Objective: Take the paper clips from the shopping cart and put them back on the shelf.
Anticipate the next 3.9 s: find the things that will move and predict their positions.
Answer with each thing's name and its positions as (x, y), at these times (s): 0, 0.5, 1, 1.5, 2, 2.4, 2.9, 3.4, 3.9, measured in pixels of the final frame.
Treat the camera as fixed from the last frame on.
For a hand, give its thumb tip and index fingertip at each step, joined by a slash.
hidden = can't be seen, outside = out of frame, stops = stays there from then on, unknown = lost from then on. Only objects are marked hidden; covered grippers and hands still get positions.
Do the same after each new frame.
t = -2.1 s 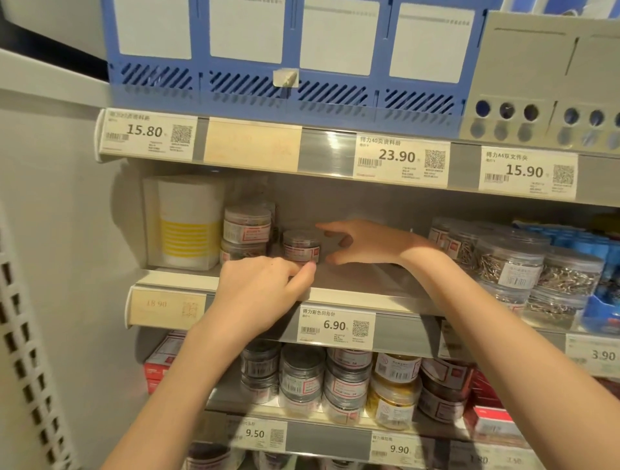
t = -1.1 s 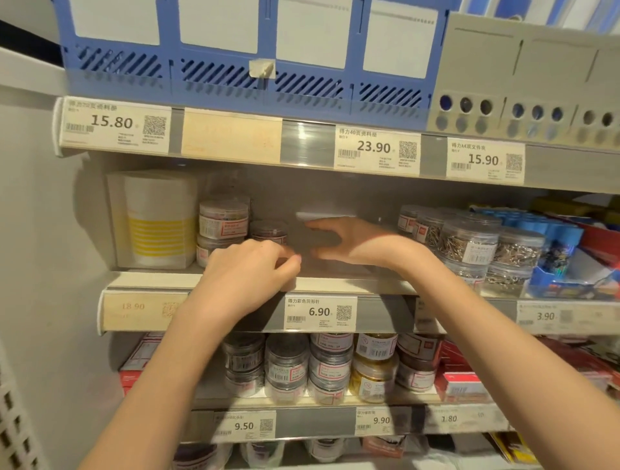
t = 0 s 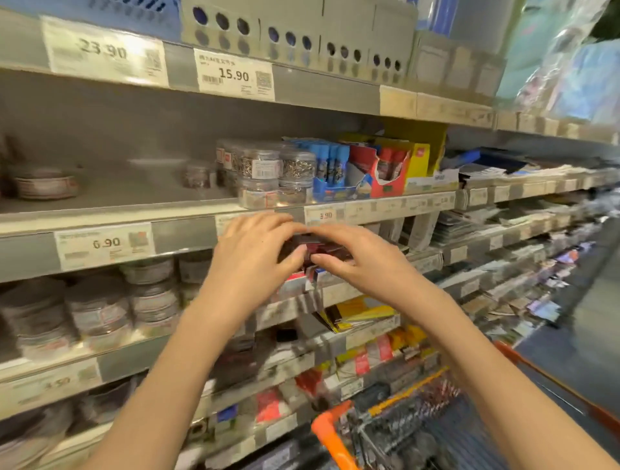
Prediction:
clear paper clip tub with red-white label: hidden hidden hidden hidden hidden (394, 466) (393, 468) (414, 466) outside
left hand: (308, 245)/(304, 227) (417, 363)/(410, 343) (448, 416)/(453, 397) (441, 448)/(448, 431) outside/(422, 459) outside outside/(397, 465) outside/(397, 450) outside/(398, 469)
right hand: (309, 254)/(307, 223) (428, 372)/(424, 338) (462, 429)/(466, 404) (443, 460)/(451, 445) outside outside outside/(393, 466) outside/(410, 462) outside

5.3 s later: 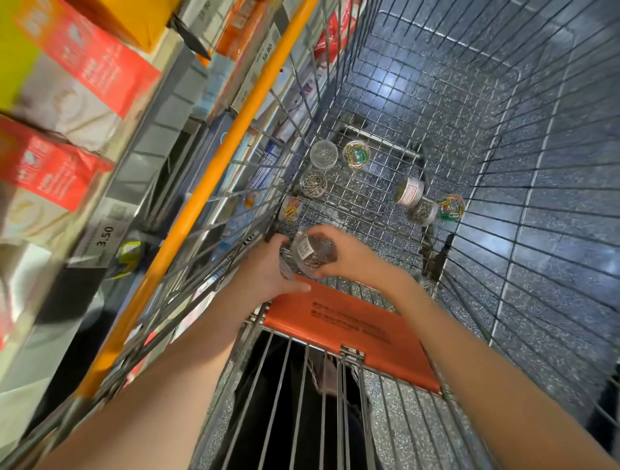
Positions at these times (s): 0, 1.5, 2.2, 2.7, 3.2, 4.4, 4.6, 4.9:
clear paper clip tub with red-white label: (289, 263) hidden hidden hidden (211, 319) hidden hidden hidden
clear tub of silver paper clips: (314, 250) (294, 260) (294, 250) (300, 235) (266, 262) hidden hidden hidden
clear tub of silver paper clips: hidden (306, 235) (329, 247) (350, 224) (359, 260) hidden hidden hidden
left hand: (312, 289)/(289, 237) (309, 280)/(288, 246) (310, 274)/(285, 233) (330, 278)/(289, 214) (302, 358)/(235, 193) unknown
right hand: (310, 277)/(304, 233) (306, 253)/(304, 226) (326, 264)/(331, 231) (345, 251)/(345, 185) (339, 319)/(329, 182) unknown

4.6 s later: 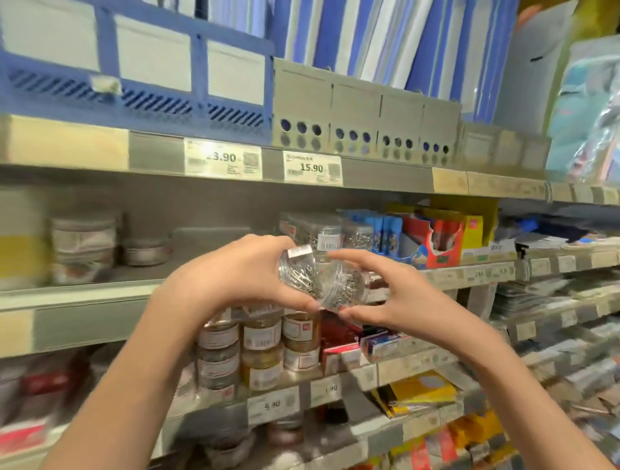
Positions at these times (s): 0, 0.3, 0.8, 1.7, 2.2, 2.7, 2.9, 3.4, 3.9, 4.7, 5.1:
clear paper clip tub with red-white label: hidden (213, 263) (175, 273) (159, 270) (156, 278) (146, 273) (142, 271) (132, 267) stops
clear tub of silver paper clips: (300, 271) (247, 225) (202, 239) (165, 227) (170, 229) (204, 233) (224, 235) (259, 245) (271, 258) (282, 260) (283, 260)
clear tub of silver paper clips: (342, 285) (294, 242) (260, 246) (253, 245) (253, 253) (260, 249) (259, 251) hidden hidden (270, 241) (270, 241)
left hand: (323, 307)/(300, 269) (272, 256)/(246, 230) (228, 257)/(198, 218) (194, 230)/(162, 221) (196, 238)/(159, 210) (223, 251)/(206, 211) (236, 255)/(225, 212) (262, 265)/(258, 217) (284, 269)/(283, 241) (282, 265)/(281, 238) (289, 262)/(283, 236)
right hand: (335, 315)/(321, 250) (283, 268)/(278, 213) (242, 263)/(248, 211) (237, 258)/(248, 226) (240, 264)/(244, 236) (255, 262)/(261, 241) (255, 261)/(260, 240) (288, 246)/(298, 218) (305, 246)/(304, 210) (308, 260)/(310, 217) (308, 260)/(309, 215)

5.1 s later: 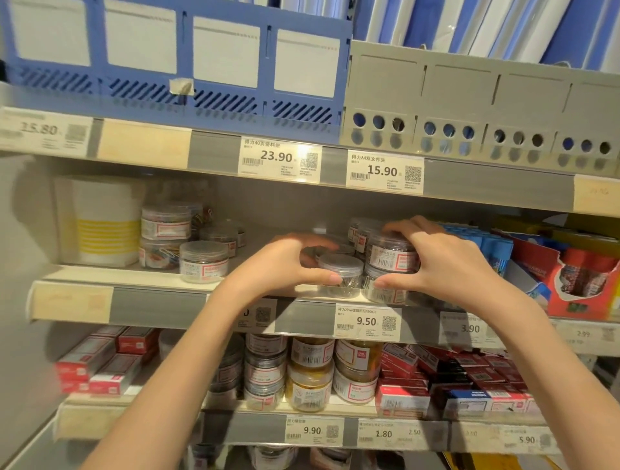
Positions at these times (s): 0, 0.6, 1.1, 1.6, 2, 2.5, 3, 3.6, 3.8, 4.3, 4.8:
clear paper clip tub with red-white label: (203, 262) (203, 262) (203, 262) (213, 253) (204, 253) (202, 251) (203, 254) (203, 254) (203, 254) hidden hidden
left hand: (345, 279)/(345, 247) (249, 264)/(251, 264) (165, 273)/(171, 275) (175, 275)/(174, 284) (176, 276)/(175, 285) (178, 279)/(176, 289) (216, 260)/(222, 249) (288, 313)/(294, 277) (353, 377)/(353, 320) outside outside
right hand: (369, 280)/(380, 226) (300, 264)/(304, 225) (199, 284)/(196, 245) (204, 267)/(208, 238) (203, 268)/(204, 236) (204, 267)/(204, 235) (214, 269)/(233, 228) (295, 340)/(307, 281) (364, 407)/(374, 338) outside outside

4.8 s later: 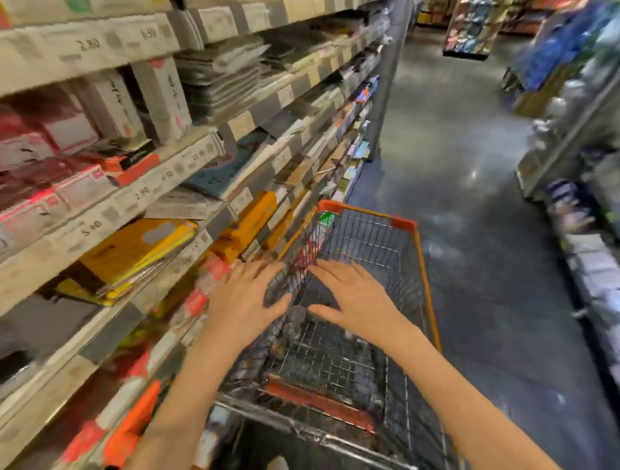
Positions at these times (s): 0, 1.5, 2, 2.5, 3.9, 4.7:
small clear paper clip tub: hidden (373, 397) (374, 399) (343, 369) (284, 364) (291, 365)
paper clip tub with wide white-red label: hidden (349, 320) (349, 320) (349, 320) (349, 324) (324, 335)
left hand: (292, 291)/(282, 265) (322, 357)/(323, 344) (305, 368)/(306, 356) (304, 372)/(307, 353) (299, 371)/(283, 359) (302, 376)/(295, 348)
right hand: (308, 303)/(310, 267) (365, 407)/(368, 389) (378, 404)/(372, 392) (336, 378)/(344, 363) (350, 339)/(354, 320) (323, 354)/(323, 334)

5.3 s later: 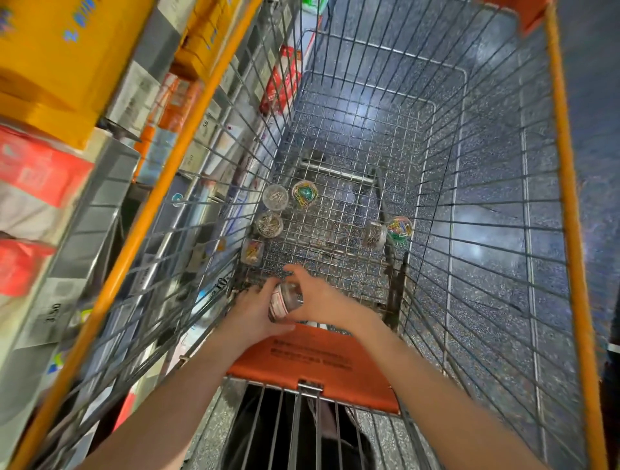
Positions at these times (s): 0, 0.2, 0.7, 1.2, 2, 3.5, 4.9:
clear tub of silver paper clips: (374, 235) (374, 235) (374, 235) (372, 233) (351, 238) hidden hidden
left hand: (294, 327)/(279, 278) (294, 327)/(279, 284) (301, 323)/(284, 288) (300, 319)/(281, 289) (292, 325)/(268, 288) unknown
right hand: (281, 320)/(282, 265) (286, 323)/(282, 270) (315, 299)/(311, 257) (367, 245)/(374, 214) (342, 256)/(348, 223) unknown

